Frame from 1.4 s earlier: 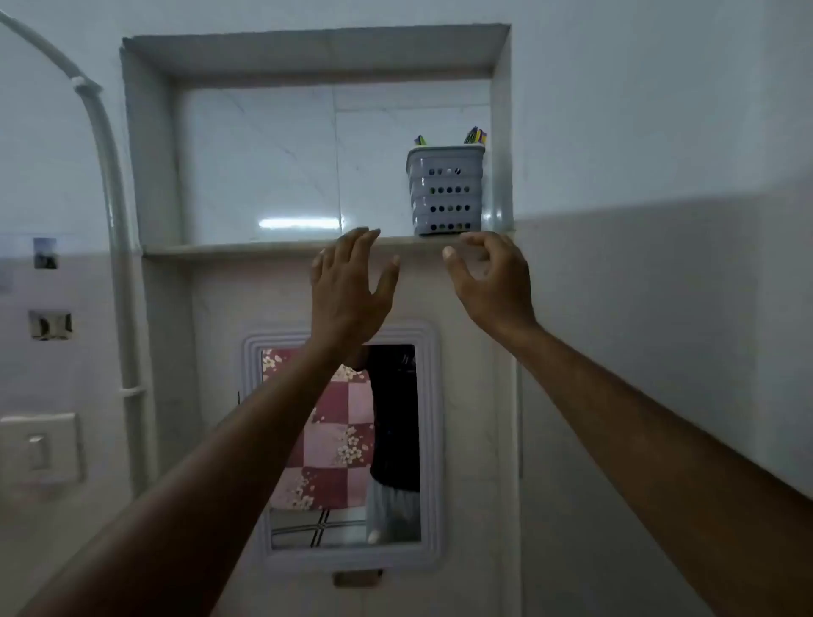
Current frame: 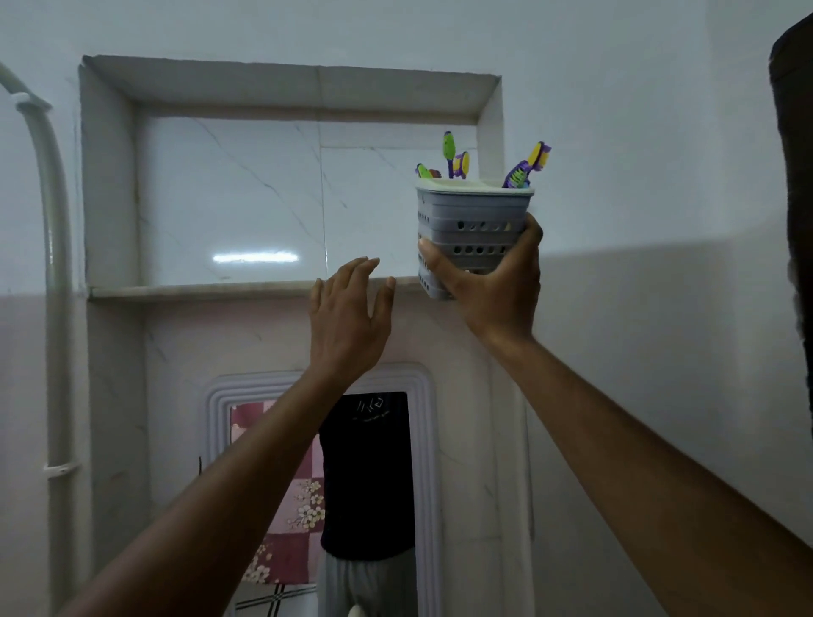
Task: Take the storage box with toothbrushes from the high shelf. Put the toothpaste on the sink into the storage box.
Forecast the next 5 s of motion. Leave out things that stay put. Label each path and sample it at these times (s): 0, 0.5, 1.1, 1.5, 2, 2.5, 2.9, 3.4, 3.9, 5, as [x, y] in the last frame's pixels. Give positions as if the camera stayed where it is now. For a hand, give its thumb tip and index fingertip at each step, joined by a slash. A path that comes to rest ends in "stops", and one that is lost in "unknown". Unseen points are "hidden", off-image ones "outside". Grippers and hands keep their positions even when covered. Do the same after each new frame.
gray perforated toothbrush storage box: [473, 237] [462, 436] outside outside outside outside outside outside outside outside
left hand: [386, 281]/[374, 260] [393, 441]/[381, 412] outside outside outside outside outside outside outside outside
right hand: [427, 240]/[512, 212] [419, 455]/[501, 404] outside outside outside outside outside outside outside outside

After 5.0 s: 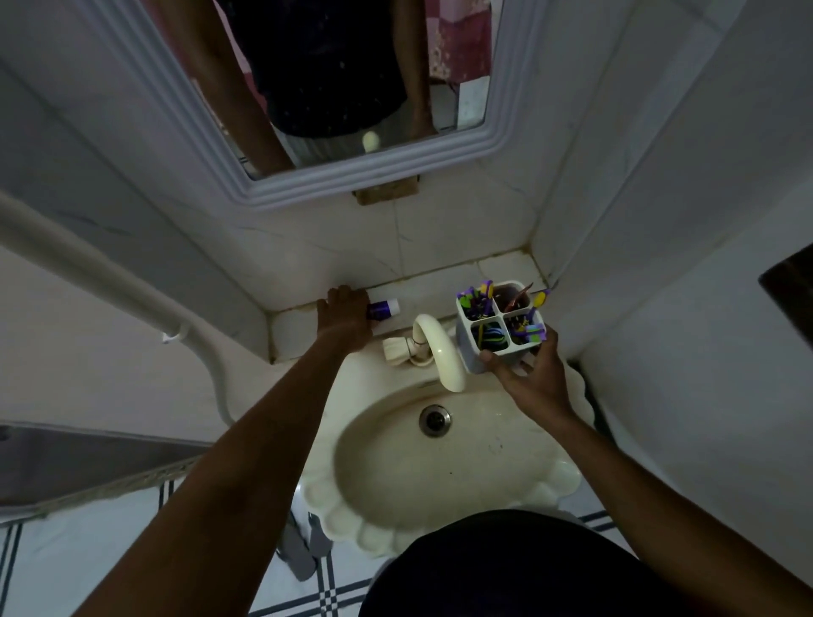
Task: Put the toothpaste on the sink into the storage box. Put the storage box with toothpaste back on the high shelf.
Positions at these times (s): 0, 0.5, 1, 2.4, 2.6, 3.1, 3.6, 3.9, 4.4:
gray perforated toothbrush storage box: [499, 326] [500, 328] [501, 334] [600, 301] [677, 267] hidden hidden hidden hidden
red toothpaste tube with red cap: [514, 299] [531, 310] [550, 324] outside hidden hidden hidden hidden hidden
red and purple toothpaste tube with white cap: [371, 310] [415, 278] [483, 325] [590, 268] [691, 212] hidden hidden hidden hidden
left hand: [372, 321]/[361, 304] [413, 292]/[409, 266] [476, 330]/[473, 310] [505, 316]/[469, 287] [539, 285]/[491, 251] unknown
right hand: [481, 356]/[522, 324] [482, 358]/[525, 321] [471, 370]/[520, 328] [561, 319]/[637, 245] [647, 280]/[726, 188] unknown

